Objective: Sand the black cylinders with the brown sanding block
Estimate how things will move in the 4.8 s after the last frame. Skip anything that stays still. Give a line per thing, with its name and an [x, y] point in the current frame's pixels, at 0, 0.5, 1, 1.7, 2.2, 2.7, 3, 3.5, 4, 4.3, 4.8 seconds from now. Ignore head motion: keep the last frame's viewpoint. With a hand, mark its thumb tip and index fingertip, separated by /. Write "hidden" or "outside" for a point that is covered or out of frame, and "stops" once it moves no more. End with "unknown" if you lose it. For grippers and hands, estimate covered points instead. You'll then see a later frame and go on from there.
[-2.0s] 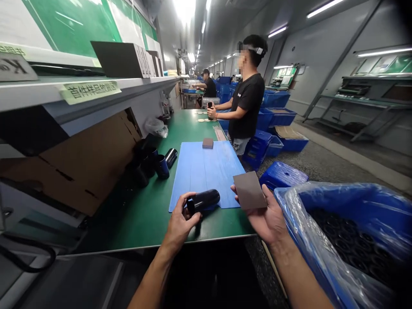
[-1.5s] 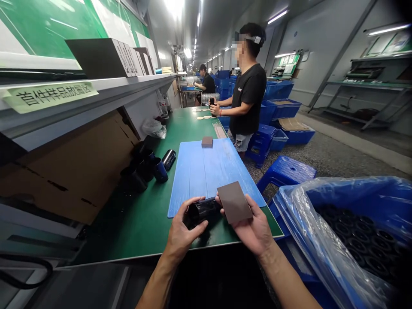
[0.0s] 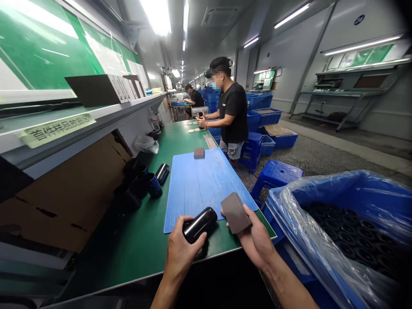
glossy black cylinder: [200, 225] [210, 224] [191, 215] [185, 219] [189, 226] [192, 228] [194, 228] [196, 229] [195, 226] stops
brown sanding block: [236, 213] [233, 201] [227, 213] [211, 216] [210, 215] [218, 221] [210, 224] [210, 231] [212, 185] [224, 211] [200, 211]
left hand: [205, 232]/[195, 222] [218, 230]/[214, 212] [198, 211]/[184, 202] [199, 216]/[181, 204] [201, 224]/[190, 211] [203, 226]/[195, 215] stops
right hand: [244, 206]/[234, 202] [247, 191]/[226, 187] [237, 206]/[223, 200] [210, 221]/[211, 200] [210, 222]/[209, 199] [219, 232]/[214, 208] [208, 236]/[199, 215] [206, 235]/[191, 214] [211, 197]/[205, 179] [226, 230]/[217, 208] [211, 236]/[198, 215]

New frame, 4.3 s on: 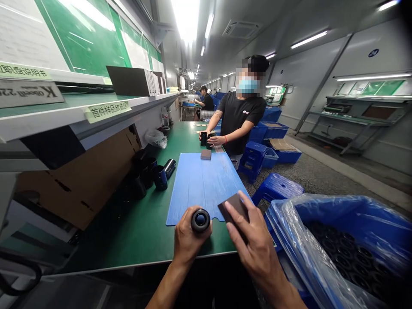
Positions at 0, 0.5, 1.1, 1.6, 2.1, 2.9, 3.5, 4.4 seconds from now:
glossy black cylinder: [200, 221] [198, 221] [202, 224] [200, 223] [202, 214] [195, 217] [206, 214] [205, 213]
brown sanding block: [234, 210] [210, 207] [221, 230] [228, 182] [240, 206] [200, 205] [214, 205] [234, 205]
left hand: [209, 223]/[203, 212] [207, 222]/[205, 211] [206, 222]/[204, 211] [208, 221]/[203, 210] [211, 217]/[201, 205] [203, 215]/[206, 205] [204, 215]/[206, 205] [211, 221]/[204, 206]
right hand: [233, 229]/[228, 206] [218, 232]/[209, 210] [216, 233]/[204, 212] [228, 190]/[226, 174] [246, 203]/[241, 190] [203, 227]/[193, 209] [204, 224]/[195, 204] [234, 210]/[234, 195]

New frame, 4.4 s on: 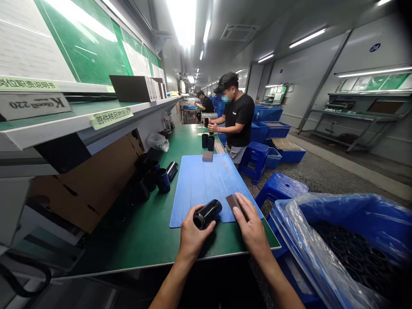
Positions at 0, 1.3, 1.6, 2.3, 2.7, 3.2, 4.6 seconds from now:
brown sanding block: [236, 205] hidden [212, 214] [229, 207] [212, 217] [210, 212] [207, 216]
right hand: [236, 210]/[235, 195] [208, 226]/[201, 205] [211, 222]/[204, 203] [232, 216]/[233, 196] [213, 218]/[207, 200] stops

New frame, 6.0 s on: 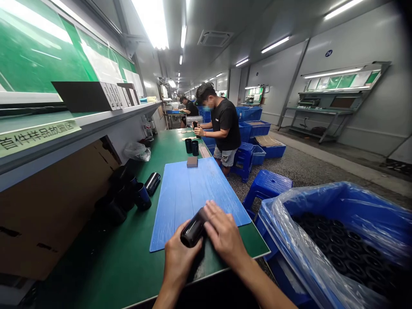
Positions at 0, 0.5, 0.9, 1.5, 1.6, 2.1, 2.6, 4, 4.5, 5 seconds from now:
brown sanding block: [206, 215] [204, 213] [186, 238] [207, 211] [186, 237] [231, 193] [208, 211] [204, 228] [205, 214] [225, 202]
right hand: [203, 237]/[195, 217] [201, 234]/[194, 215] [199, 237]/[190, 217] [203, 230]/[195, 212] [199, 235]/[192, 215] [231, 196]/[228, 185] [204, 231]/[195, 212] [208, 247]/[197, 228] [204, 235]/[193, 219] [224, 208]/[225, 190]

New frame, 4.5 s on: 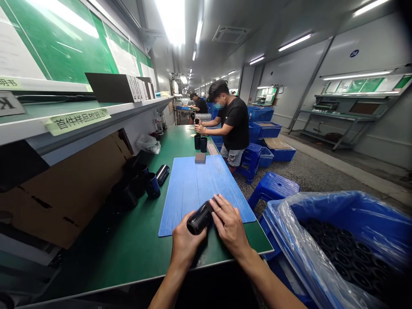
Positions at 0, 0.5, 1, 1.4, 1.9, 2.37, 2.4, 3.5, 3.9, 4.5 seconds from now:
brown sanding block: [214, 207] [234, 198] [199, 221] [214, 200] [202, 209] [204, 208] [194, 220] [225, 202] [225, 202] [229, 197]
left hand: [205, 229]/[199, 214] [207, 228]/[198, 215] [205, 227]/[200, 215] [206, 229]/[198, 215] [204, 225]/[199, 217] [204, 224]/[198, 216] [203, 223]/[199, 217] [206, 236]/[199, 215] [209, 238]/[200, 213] [206, 227]/[194, 215]
right hand: [212, 227]/[202, 210] [232, 203]/[234, 187] [206, 226]/[197, 208] [212, 216]/[204, 201] [204, 223]/[197, 206] [206, 223]/[199, 206] [203, 227]/[195, 209] [205, 218]/[212, 197] [223, 208]/[213, 200] [227, 203]/[231, 189]

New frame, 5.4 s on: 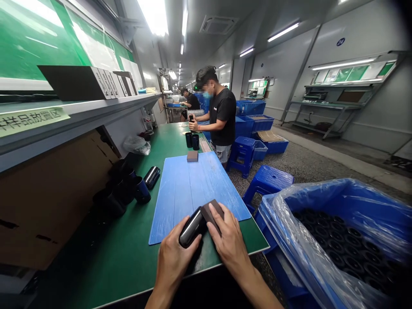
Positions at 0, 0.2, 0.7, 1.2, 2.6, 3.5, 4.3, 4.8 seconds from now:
glossy black cylinder: [193, 227] [192, 227] [186, 227] [189, 233] [193, 229] [197, 228] [200, 221] [190, 226]
brown sanding block: [212, 214] [206, 204] [205, 195] [208, 197] stops
left hand: [197, 235]/[190, 217] [197, 235]/[190, 217] [192, 234]/[183, 216] [195, 243]/[186, 219] [169, 227]/[181, 218] [180, 230]/[182, 218] [193, 239]/[186, 219] [194, 238]/[182, 220]
right hand: [210, 220]/[208, 201] [207, 219]/[205, 201] [204, 195]/[204, 185] [204, 213]/[198, 208] [214, 218]/[207, 213] [197, 233]/[210, 205] [219, 214]/[213, 203] [208, 221]/[206, 206]

